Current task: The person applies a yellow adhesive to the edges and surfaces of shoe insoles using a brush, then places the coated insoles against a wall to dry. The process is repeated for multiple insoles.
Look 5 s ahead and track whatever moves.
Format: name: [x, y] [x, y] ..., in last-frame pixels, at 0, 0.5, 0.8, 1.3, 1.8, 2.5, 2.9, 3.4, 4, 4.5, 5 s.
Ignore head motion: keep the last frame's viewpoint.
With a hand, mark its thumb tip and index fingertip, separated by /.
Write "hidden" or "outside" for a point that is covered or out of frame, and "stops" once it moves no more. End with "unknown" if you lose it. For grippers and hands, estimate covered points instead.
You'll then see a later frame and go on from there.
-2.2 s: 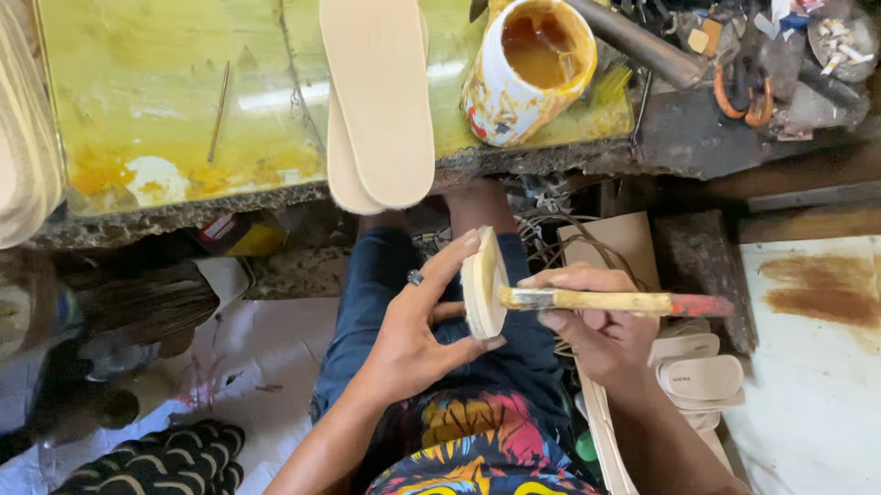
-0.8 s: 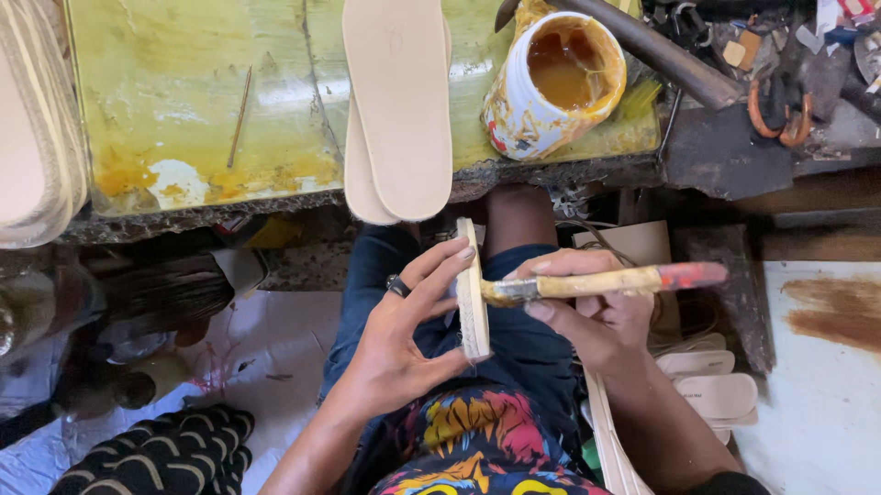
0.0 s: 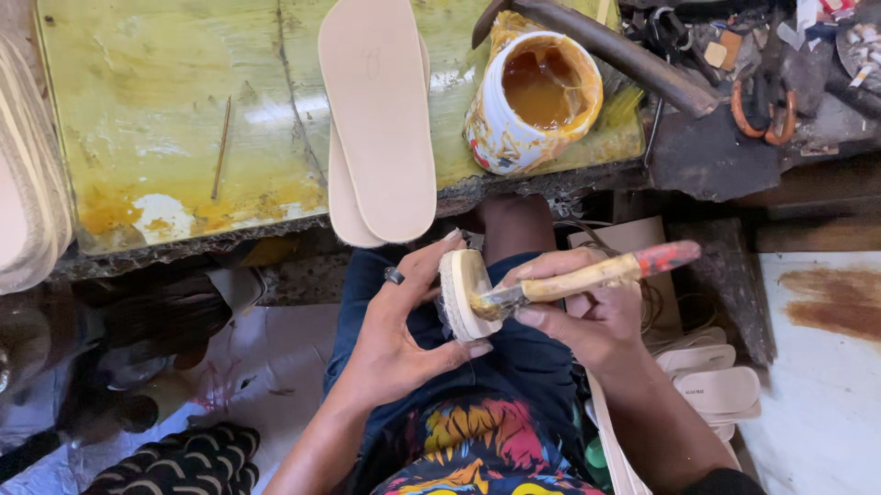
wooden glue brush with red tip: [584, 279] [597, 300] [702, 221] [725, 28] [635, 224] [611, 303] [583, 348] [636, 244] [580, 329] [560, 362] [566, 361]
thick beige sole with woven edge: [468, 294] [468, 295] [473, 302] [450, 298] [463, 305] [452, 315] [449, 319] [449, 321] [445, 321] stops
left hand: [484, 344]/[462, 239] [481, 340]/[459, 233] [478, 344]/[453, 230] [409, 243]/[452, 200] [431, 249]/[467, 193] [419, 254]/[455, 198] [418, 249]/[452, 198] [427, 252]/[464, 202] [430, 246]/[467, 198] [431, 241]/[466, 194] [422, 236]/[458, 190]
right hand: [519, 314]/[524, 277] [537, 320]/[526, 295] [610, 238]/[638, 203] [634, 87]/[650, 55] [539, 226]/[571, 185] [530, 289]/[532, 269] [512, 329]/[507, 329] [553, 253]/[570, 211] [510, 323]/[510, 309] [497, 350]/[488, 343] [501, 350]/[494, 338]

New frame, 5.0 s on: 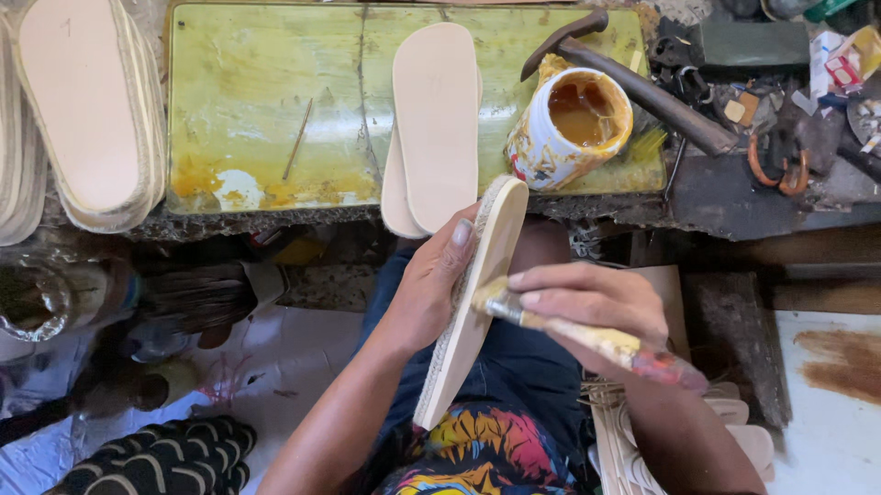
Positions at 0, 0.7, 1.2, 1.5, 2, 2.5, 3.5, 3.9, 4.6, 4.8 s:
wooden glue brush with red tip: [585, 337] [597, 322] [560, 344] [651, 246] [550, 283] [741, 124] [544, 217] [520, 271] [592, 198] [679, 110]
thick beige sole with woven edge: [471, 301] [476, 302] [472, 302] [467, 313] [440, 218] [424, 215] [448, 200] [442, 191] [446, 201] [428, 201]
left hand: [468, 221]/[500, 191] [461, 227]/[502, 203] [444, 227]/[488, 214] [439, 241]/[496, 228] [355, 189]/[415, 179] [358, 211]/[423, 202] [407, 220]/[445, 211] [402, 210]/[442, 166] [407, 232]/[452, 168] [384, 229]/[421, 181]
right hand: [527, 325]/[522, 311] [531, 315]/[538, 295] [508, 338]/[513, 310] [576, 261]/[585, 247] [526, 321]/[511, 293] [659, 131]/[677, 106] [476, 236]/[474, 197] [465, 253]/[457, 227] [521, 184]/[540, 157] [625, 140]/[630, 114]

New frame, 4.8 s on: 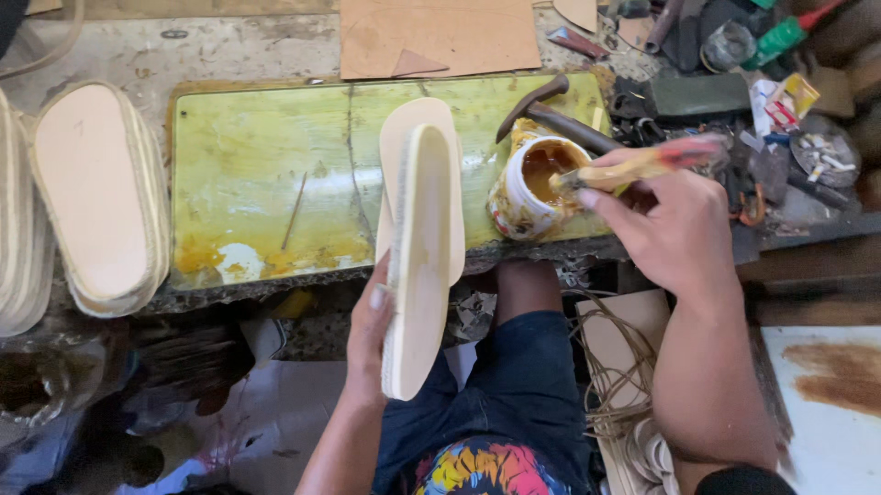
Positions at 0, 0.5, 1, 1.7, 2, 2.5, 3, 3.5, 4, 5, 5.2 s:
wooden glue brush with red tip: [633, 168] [635, 185] [574, 190] [537, 328] [579, 234] [580, 244] [550, 337] [549, 362] [546, 377] [586, 239] [586, 169]
thick beige sole with woven edge: [417, 261] [431, 249] [451, 249] [441, 244] [448, 249] [447, 250] [444, 244] [440, 247] [444, 253] [447, 265] [443, 257]
left hand: [378, 293]/[409, 241] [390, 273]/[423, 231] [409, 281]/[449, 237] [403, 269]/[429, 211] [414, 280]/[436, 219] [417, 282]/[439, 219] [414, 276]/[440, 224] [409, 281]/[437, 226] [413, 293]/[433, 228] [418, 306]/[445, 244] [403, 294]/[435, 239]
right hand: [590, 195]/[592, 172] [612, 213]/[627, 198] [505, 210]/[515, 178] [474, 321]/[467, 302] [505, 226]/[521, 201] [501, 238]/[515, 212] [494, 325]/[495, 304] [487, 356]/[483, 337] [481, 375]/[474, 360] [509, 263]/[520, 230] [516, 198]/[525, 168]

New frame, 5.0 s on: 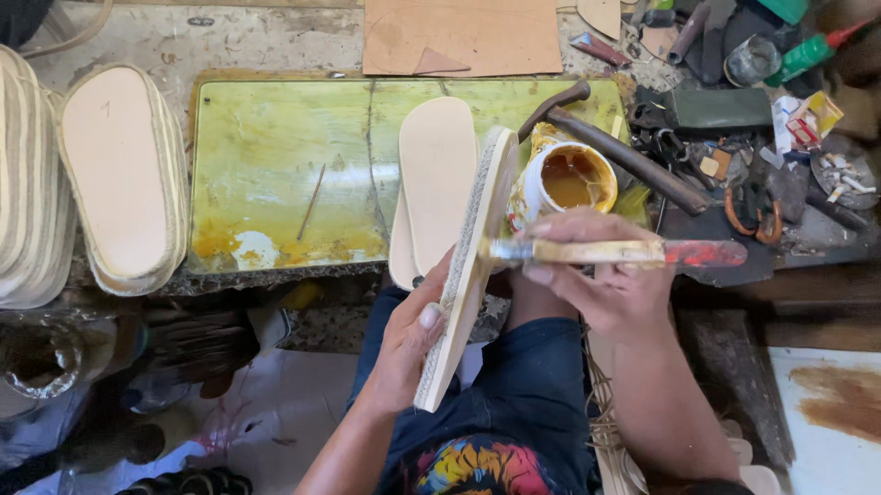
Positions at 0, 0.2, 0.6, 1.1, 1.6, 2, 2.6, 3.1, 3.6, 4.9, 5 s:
wooden glue brush with red tip: [610, 252] [613, 181] [519, 303] [548, 340] [566, 357] [617, 342] [665, 169] [537, 268] [533, 286] [539, 329] [545, 327]
thick beige sole with woven edge: [467, 268] [462, 260] [444, 241] [445, 236] [458, 241] [444, 223] [424, 200] [435, 193] [434, 202] [429, 225] [429, 224]
left hand: [437, 309]/[464, 247] [421, 295]/[453, 241] [409, 266]/[440, 233] [417, 260]/[438, 220] [424, 261]/[464, 223] [405, 239]/[439, 218] [380, 228]/[417, 205] [399, 218]/[447, 197] [405, 214]/[455, 210] [398, 244]/[438, 218] [402, 246]/[443, 219]
right hand: [530, 270]/[544, 239] [539, 205]/[550, 176] [472, 341]/[474, 302] [486, 356]/[484, 327] [498, 358]/[505, 332] [570, 351]/[545, 313] [634, 209]/[636, 179] [466, 288]/[472, 241] [463, 294]/[460, 270] [463, 368]/[464, 334] [469, 347]/[473, 314]

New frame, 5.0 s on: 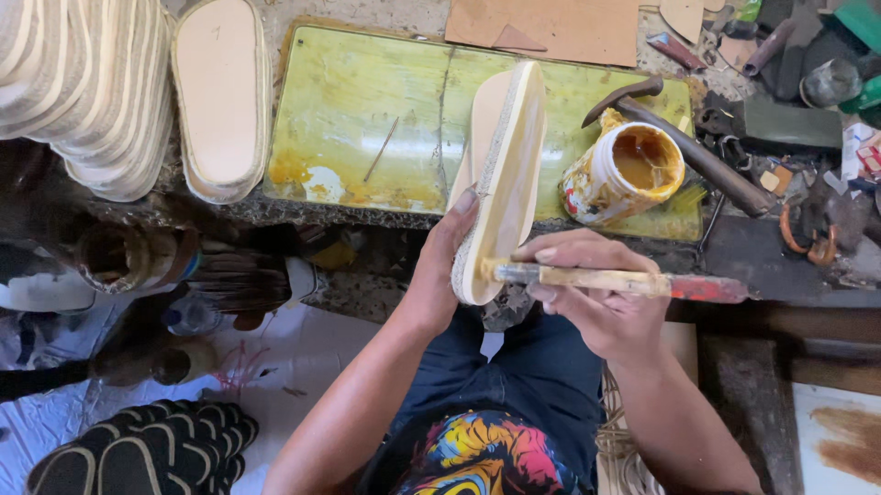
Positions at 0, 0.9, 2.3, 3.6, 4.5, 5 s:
wooden glue brush with red tip: [613, 281] [603, 410] [712, 376] [651, 309] [641, 286] [641, 296]
thick beige sole with woven edge: [501, 183] [512, 226] [573, 339] [538, 297] [530, 293] [525, 301]
left hand: [477, 196]/[511, 184] [472, 236]/[505, 224] [568, 395]/[570, 291] [539, 357]/[536, 242] [529, 349]/[526, 238] [526, 344]/[519, 240]
right hand: [533, 291]/[542, 261] [551, 390]/[525, 383] [663, 386]/[682, 363] [581, 313]/[586, 297] [574, 287]/[582, 267] [575, 299]/[576, 280]

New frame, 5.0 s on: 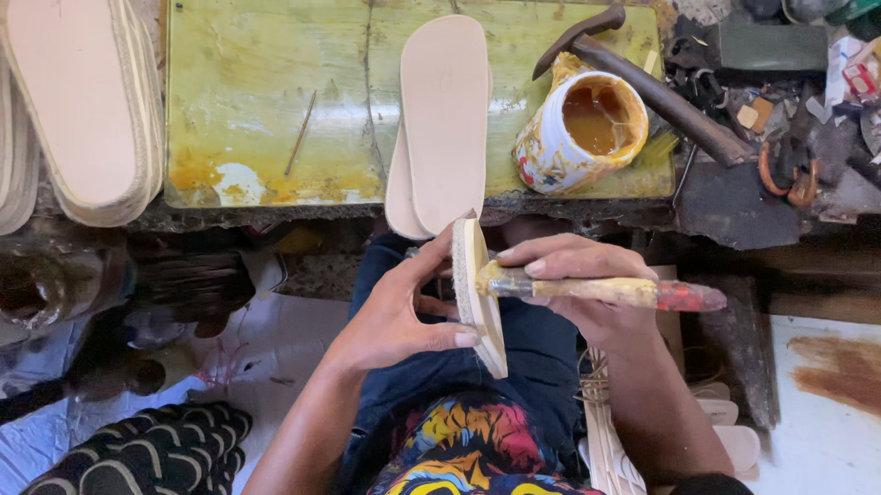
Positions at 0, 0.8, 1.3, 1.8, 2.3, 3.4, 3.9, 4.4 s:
wooden glue brush with red tip: [599, 289] [618, 317] [605, 324] [576, 243] [577, 257] [542, 307] [749, 140] [603, 97]
thick beige sole with woven edge: [478, 296] [477, 311] [472, 308] [459, 292] [459, 272] [430, 265] [395, 262] [361, 200]
left hand: [480, 346]/[468, 224] [475, 335]/[460, 224] [468, 329]/[453, 223] [435, 281]/[441, 200] [416, 221]/[443, 180] [381, 173]/[442, 175] [320, 181]/[413, 170] [258, 112]/[386, 114]
right hand: [526, 297]/[525, 275] [548, 319]/[541, 296] [536, 330]/[528, 314] [505, 268]/[501, 226] [504, 264]/[489, 236] [628, 365]/[466, 281] [654, 115]/[714, 94] [631, 87]/[605, 66]

